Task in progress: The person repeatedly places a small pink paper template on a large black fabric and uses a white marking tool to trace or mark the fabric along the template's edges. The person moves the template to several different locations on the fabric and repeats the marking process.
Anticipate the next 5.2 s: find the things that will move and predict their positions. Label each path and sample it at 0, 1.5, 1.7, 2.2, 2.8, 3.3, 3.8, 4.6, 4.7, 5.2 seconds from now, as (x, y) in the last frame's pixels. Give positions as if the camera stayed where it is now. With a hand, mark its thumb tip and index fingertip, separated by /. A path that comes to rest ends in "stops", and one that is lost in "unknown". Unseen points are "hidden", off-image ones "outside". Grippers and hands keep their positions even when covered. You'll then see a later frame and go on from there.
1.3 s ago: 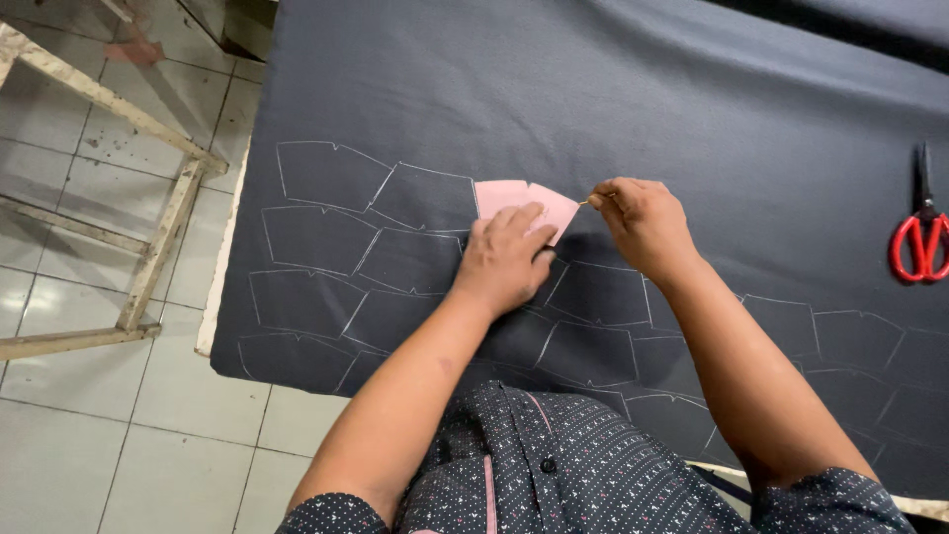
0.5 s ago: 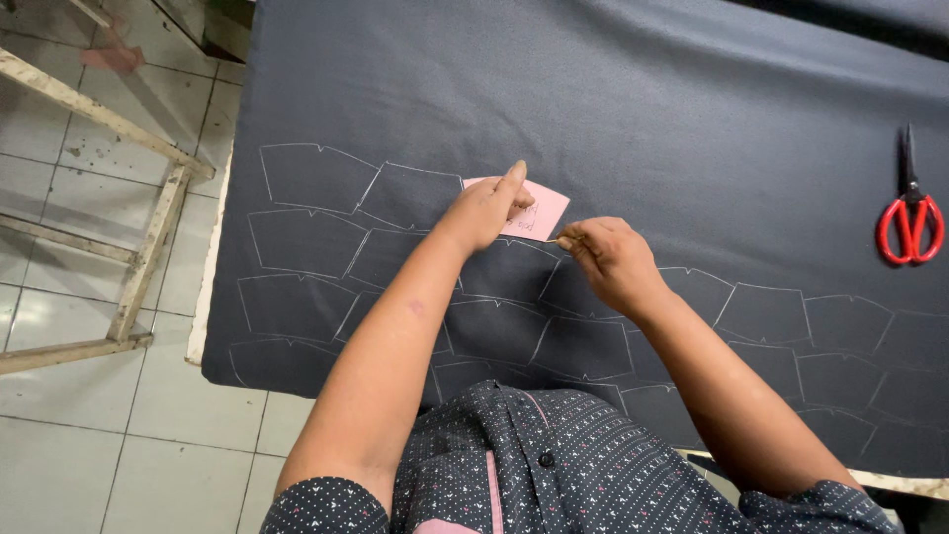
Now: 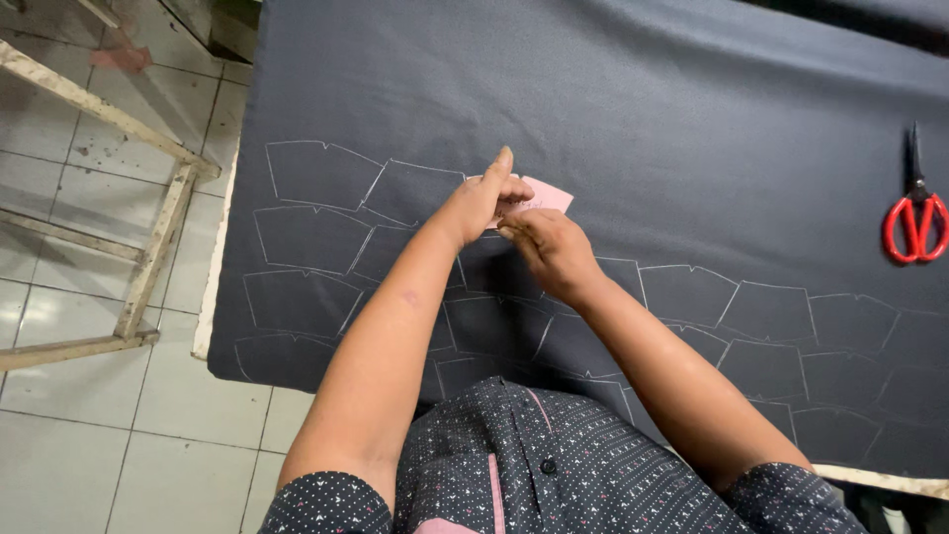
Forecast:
pink paper template: (520, 203) (640, 256) (640, 255) (632, 246) (614, 226) stops
thin marking pen: (507, 227) (698, 283) (701, 283) hidden hidden hidden hidden hidden hidden (671, 215)
left hand: (506, 150)/(532, 192) (524, 320)/(520, 269) (526, 321)/(523, 270) (533, 307)/(523, 272) (570, 244)/(563, 236) (566, 239)/(558, 234) (567, 240)/(560, 236) (563, 242)/(559, 237) (564, 244)/(572, 234) (610, 271)/(606, 230)
right hand: (509, 234)/(507, 226) (679, 290)/(693, 279) (663, 294)/(699, 266) (665, 276)/(678, 262) (655, 249)/(659, 234) (655, 251)/(656, 235) (653, 252)/(655, 236) (653, 254)/(656, 236) (654, 254)/(654, 236) (670, 220)/(662, 214)

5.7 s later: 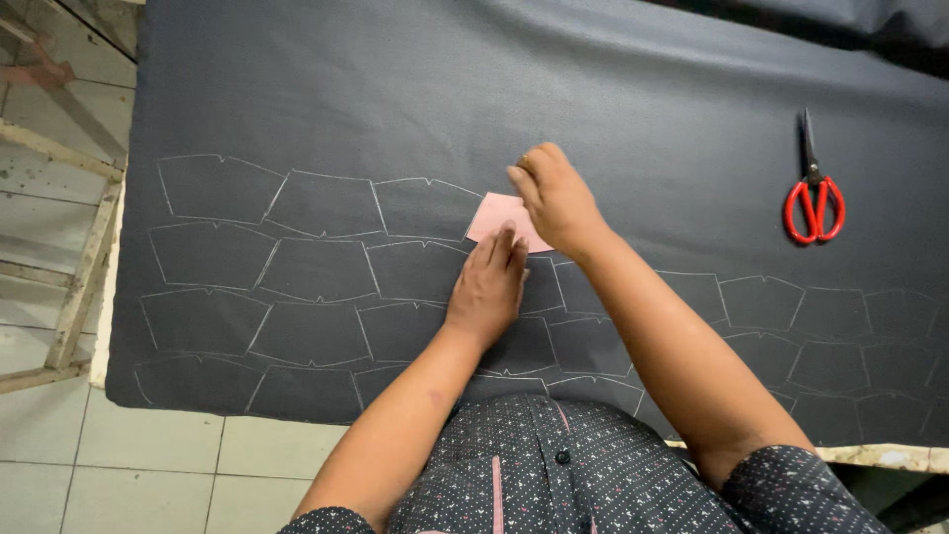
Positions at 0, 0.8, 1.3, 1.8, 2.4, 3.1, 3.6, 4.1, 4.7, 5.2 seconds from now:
pink paper template: (509, 221) (520, 223) (520, 223) (520, 223) (521, 222) (511, 222) (508, 222) (518, 222) (528, 224) (526, 224)
thin marking pen: (519, 172) hidden hidden hidden (569, 207) (481, 204) (494, 181) (557, 196) (585, 241) (570, 247)
left hand: (524, 273)/(522, 238) (480, 242)/(475, 227) (481, 241)/(476, 226) (483, 242)/(476, 226) (529, 273)/(529, 240) (541, 286)/(521, 227) (541, 286)/(527, 237) (541, 283)/(532, 236) (538, 231)/(525, 238) (553, 196)/(510, 209)
right hand: (512, 176)/(517, 172) (556, 242)/(561, 213) (557, 243)/(562, 214) (557, 243)/(563, 214) (560, 213)/(563, 203) (470, 212)/(475, 213) (492, 181)/(498, 176) (558, 192)/(561, 189) (584, 241)/(586, 236) (566, 251)/(569, 244)

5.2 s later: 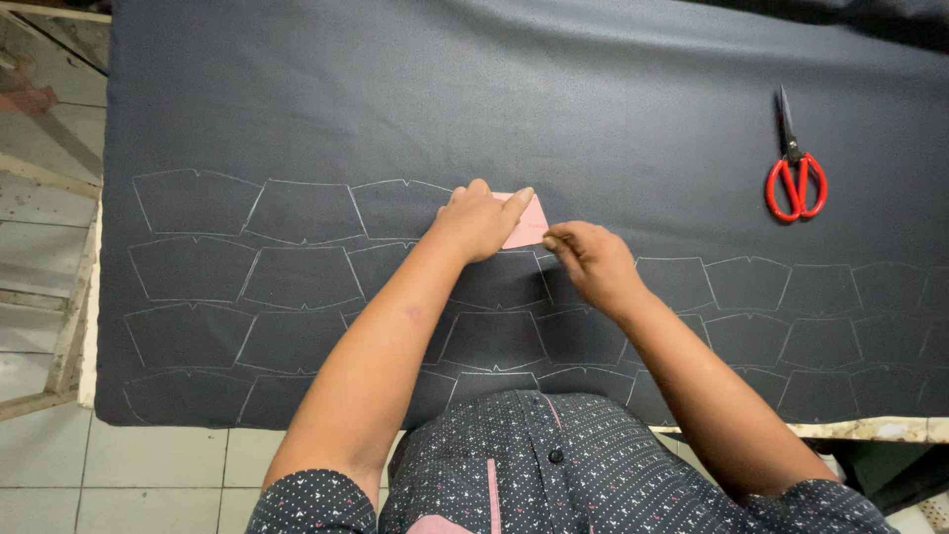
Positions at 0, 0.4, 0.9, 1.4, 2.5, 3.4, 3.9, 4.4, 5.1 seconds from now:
pink paper template: (507, 220) (507, 218) (506, 219) (508, 215) (610, 221) (597, 219) (591, 219) stops
thin marking pen: (550, 239) (516, 243) (510, 245) (475, 240) (663, 235) hidden hidden hidden hidden
left hand: (531, 189)/(491, 205) (527, 191)/(506, 233) (518, 179)/(502, 224) (489, 173)/(494, 216) (503, 240)/(486, 211) (562, 250)/(548, 198) (558, 250)/(544, 199) stops
right hand: (546, 244)/(550, 236) (517, 248)/(516, 242) (507, 250)/(509, 245) (476, 245)/(469, 237) (638, 256)/(656, 231) (625, 250)/(646, 205) stops

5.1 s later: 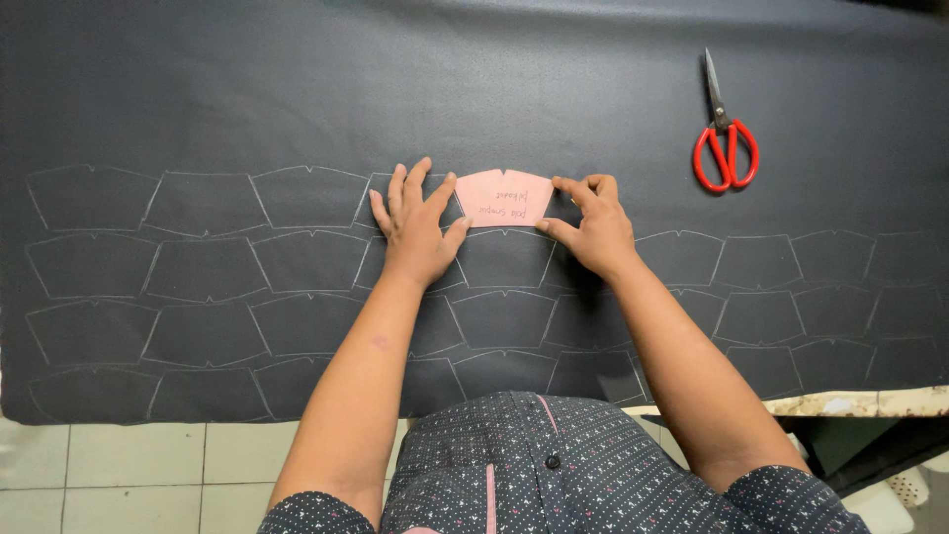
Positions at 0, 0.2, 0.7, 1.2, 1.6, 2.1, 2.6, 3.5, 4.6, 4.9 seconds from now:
thin marking pen: hidden hidden (538, 171) (464, 203) (451, 168) (504, 161) (515, 163) (554, 216) (535, 232) hidden
left hand: (468, 225)/(454, 182) (468, 225)/(454, 180) (519, 241)/(509, 210) (529, 252)/(519, 217) (526, 241)/(512, 199) (518, 239)/(509, 208) (517, 239)/(511, 211) (517, 200)/(511, 207) (509, 177)/(514, 190) (503, 246)/(510, 214)
right hand: (538, 227)/(559, 181) (538, 229)/(558, 182) (532, 180)/(534, 170) (457, 205)/(469, 209) (445, 169)/(449, 167) (501, 160)/(503, 156) (520, 161)/(521, 158) (556, 216)/(559, 212) (543, 226)/(535, 227) (665, 289)/(681, 264)

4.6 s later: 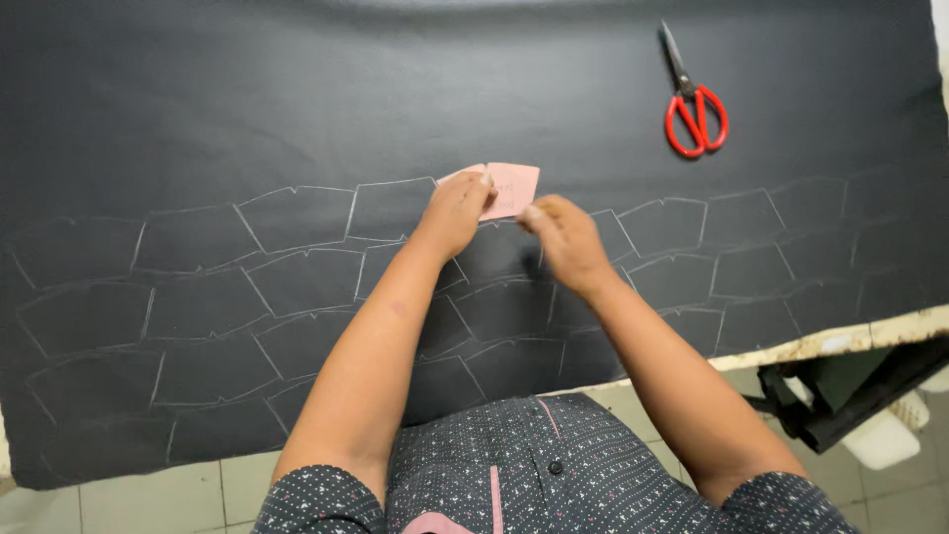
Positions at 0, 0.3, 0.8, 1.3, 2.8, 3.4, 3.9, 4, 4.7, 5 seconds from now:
pink paper template: (495, 191) (492, 191) (501, 195) (502, 193) (586, 182) (586, 183) (583, 183) (580, 184) stops
thin marking pen: (525, 220) hidden hidden hidden (637, 170) (639, 168) (638, 167) (637, 167) (571, 144) (550, 164)
left hand: (492, 170)/(498, 182) (496, 238)/(498, 206) (533, 262)/(508, 226) (503, 236)/(481, 197) (545, 212)/(538, 208) (545, 209)/(540, 210) (538, 211)/(534, 207) (550, 211)/(553, 208) (625, 233)/(605, 191) (625, 232)/(605, 188)
right hand: (532, 213)/(525, 215) (657, 257)/(669, 231) (687, 298)/(711, 241) (690, 298)/(713, 241) (611, 186)/(613, 178) (609, 188)/(616, 181) (609, 187)/(618, 182) (608, 187)/(619, 182) (571, 141)/(564, 143) (551, 161)/(545, 166)

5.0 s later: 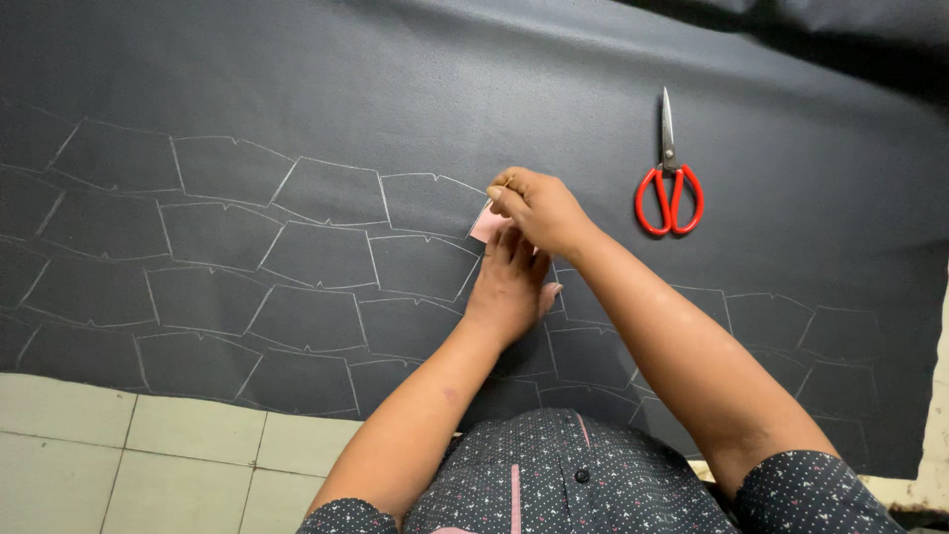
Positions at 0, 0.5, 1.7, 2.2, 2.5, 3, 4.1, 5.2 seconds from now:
pink paper template: (510, 224) (511, 225) (534, 227) (538, 229) (537, 227) (534, 227) (535, 225) (622, 234)
thin marking pen: (494, 194) (499, 185) (580, 222) (593, 250) (545, 255) (538, 251) (502, 250) (684, 231)
left hand: (557, 289)/(547, 237) (557, 291)/(545, 244) (553, 222)/(536, 224) (562, 195)/(535, 220) (565, 192)/(538, 234) (559, 189)/(535, 233) (545, 186)/(537, 208) (575, 252)/(582, 223)
right hand: (493, 191)/(491, 196) (493, 186)/(497, 181) (581, 223)/(580, 220) (585, 252)/(581, 247) (537, 257)/(535, 252) (531, 255)/(530, 250) (506, 253)/(499, 241) (654, 239)/(675, 218)

